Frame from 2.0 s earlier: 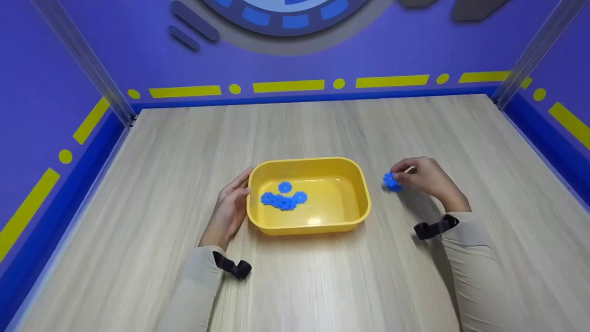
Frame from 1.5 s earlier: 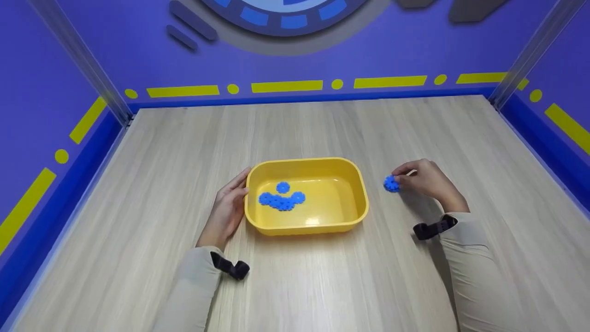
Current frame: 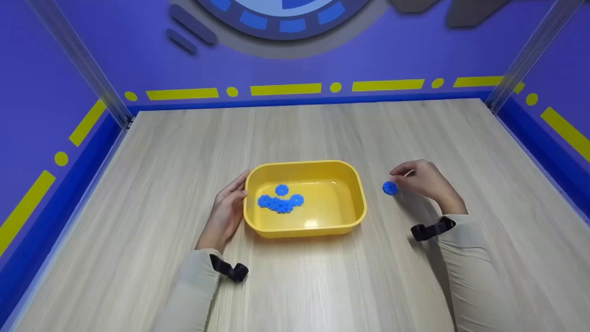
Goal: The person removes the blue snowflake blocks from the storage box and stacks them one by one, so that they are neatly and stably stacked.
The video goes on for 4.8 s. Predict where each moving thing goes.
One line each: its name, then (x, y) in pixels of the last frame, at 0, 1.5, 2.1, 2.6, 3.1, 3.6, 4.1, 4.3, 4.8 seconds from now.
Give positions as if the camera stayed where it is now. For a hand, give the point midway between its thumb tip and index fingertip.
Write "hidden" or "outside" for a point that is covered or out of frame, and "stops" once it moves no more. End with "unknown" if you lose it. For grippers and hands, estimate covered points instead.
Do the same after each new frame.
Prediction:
blue snowflake block: (297, 200) (297, 200) (297, 200) (297, 200) (296, 201) (299, 201) (303, 198) (306, 193) (324, 182)
right hand: (396, 181) (326, 173) (300, 194) (299, 202) (300, 206) (303, 203) (308, 198) (310, 193) (329, 182)

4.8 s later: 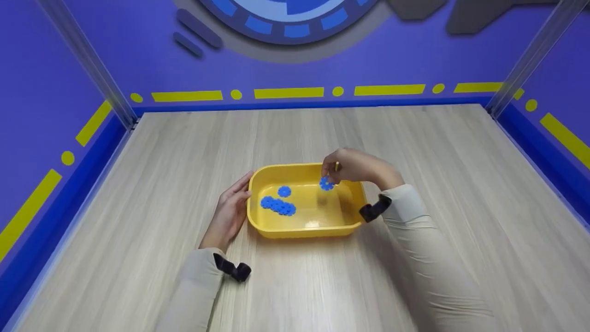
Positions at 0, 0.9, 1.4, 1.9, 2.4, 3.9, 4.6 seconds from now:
blue snowflake block: (326, 184) (366, 177) (381, 183) (389, 186) stops
right hand: (331, 184) (372, 178) (388, 182) (395, 186) (400, 188) (381, 173) (341, 168)

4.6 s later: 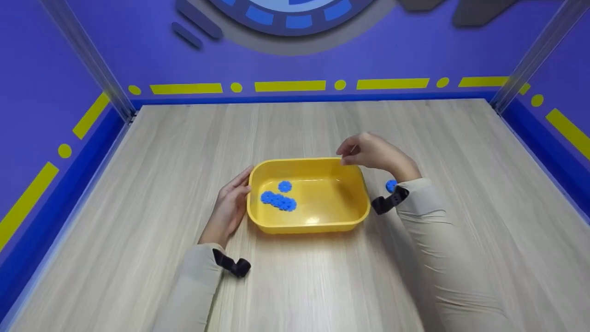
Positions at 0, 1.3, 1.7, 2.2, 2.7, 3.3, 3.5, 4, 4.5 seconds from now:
blue snowflake block: (285, 186) (285, 186) (284, 187) (290, 194) (293, 198) (297, 197) (299, 198) (304, 195) (311, 186)
right hand: (343, 162) (289, 188) (288, 193) (293, 197) (298, 201) (302, 200) (303, 201) (307, 198) (314, 187)

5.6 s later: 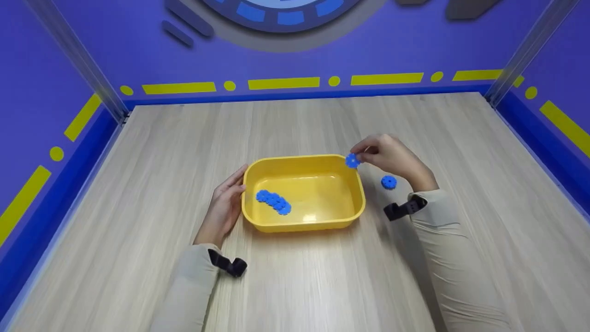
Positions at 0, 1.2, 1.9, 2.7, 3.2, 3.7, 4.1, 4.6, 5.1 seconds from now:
blue snowflake block: (352, 160) (386, 175) (390, 180) stops
right hand: (358, 159) (393, 173) (397, 178) (395, 174) (381, 164) (352, 157) (323, 161) (293, 179) (278, 199)

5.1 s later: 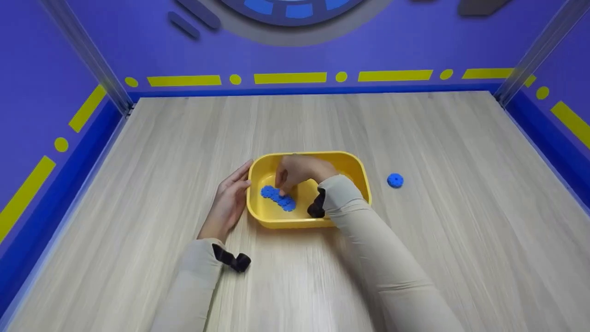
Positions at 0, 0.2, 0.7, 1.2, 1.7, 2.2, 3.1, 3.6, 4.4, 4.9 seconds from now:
blue snowflake block: (277, 195) (277, 195) (278, 191) (285, 189) (291, 187) (299, 180) (324, 167) (345, 163) (378, 167) (392, 174)
right hand: (283, 195) (282, 196) (285, 194) (290, 190) (296, 187) (305, 180) (330, 167) (351, 163) (385, 167) (398, 173)

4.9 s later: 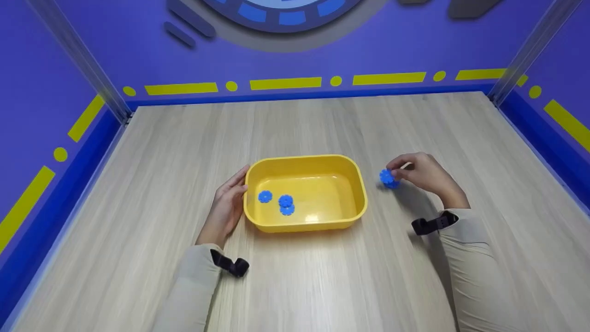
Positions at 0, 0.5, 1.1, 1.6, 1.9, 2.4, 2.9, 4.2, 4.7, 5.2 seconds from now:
right hand: (394, 175) (399, 178) (400, 178) (399, 179) (401, 176) (393, 166) (367, 159) (296, 186) (288, 199) (288, 204)

